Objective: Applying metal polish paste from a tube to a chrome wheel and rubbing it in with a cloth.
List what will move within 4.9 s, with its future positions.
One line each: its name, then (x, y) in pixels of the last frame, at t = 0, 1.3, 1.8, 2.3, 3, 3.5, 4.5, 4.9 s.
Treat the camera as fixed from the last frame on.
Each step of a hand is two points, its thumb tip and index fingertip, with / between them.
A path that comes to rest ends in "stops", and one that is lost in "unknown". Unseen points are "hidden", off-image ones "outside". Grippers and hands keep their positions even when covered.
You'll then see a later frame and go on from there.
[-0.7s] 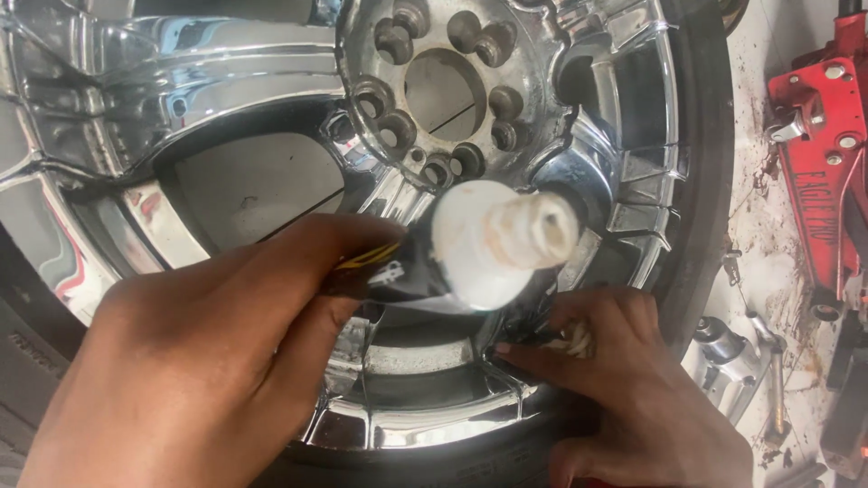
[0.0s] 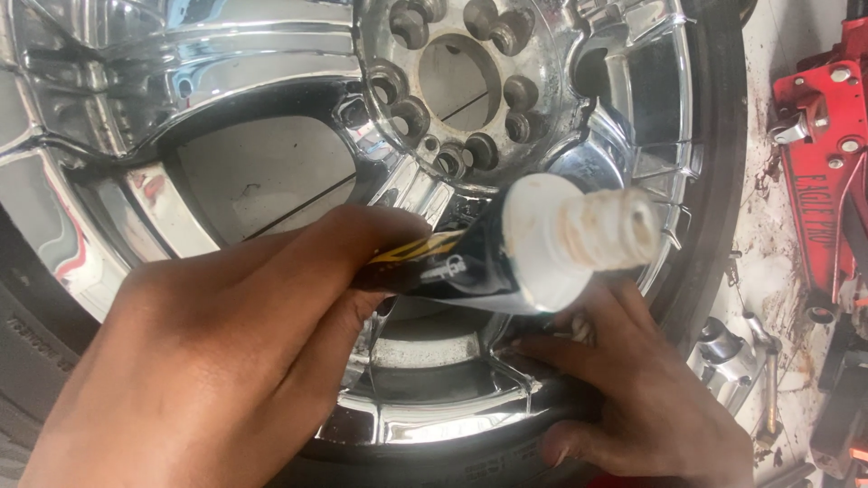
black and yellow metal polish tube: (495, 253) (539, 253) (561, 261) (553, 282) (550, 266) (551, 266) (619, 258) (536, 260)
small whitish polishing cloth: (575, 327) hidden hidden hidden hidden hidden (495, 344) hidden
left hand: (367, 301)/(397, 218) (369, 297)/(407, 220) (373, 296)/(414, 228) (364, 295)/(413, 223) (367, 301)/(405, 226) (370, 298)/(404, 236) (403, 299)/(433, 253) (360, 309)/(383, 246)
right hand: (541, 458)/(524, 342) (540, 415)/(526, 334) (576, 379)/(542, 321) (635, 389)/(604, 348) (591, 373)/(563, 322) (621, 353)/(603, 309) (509, 398)/(516, 345) (488, 402)/(505, 339)

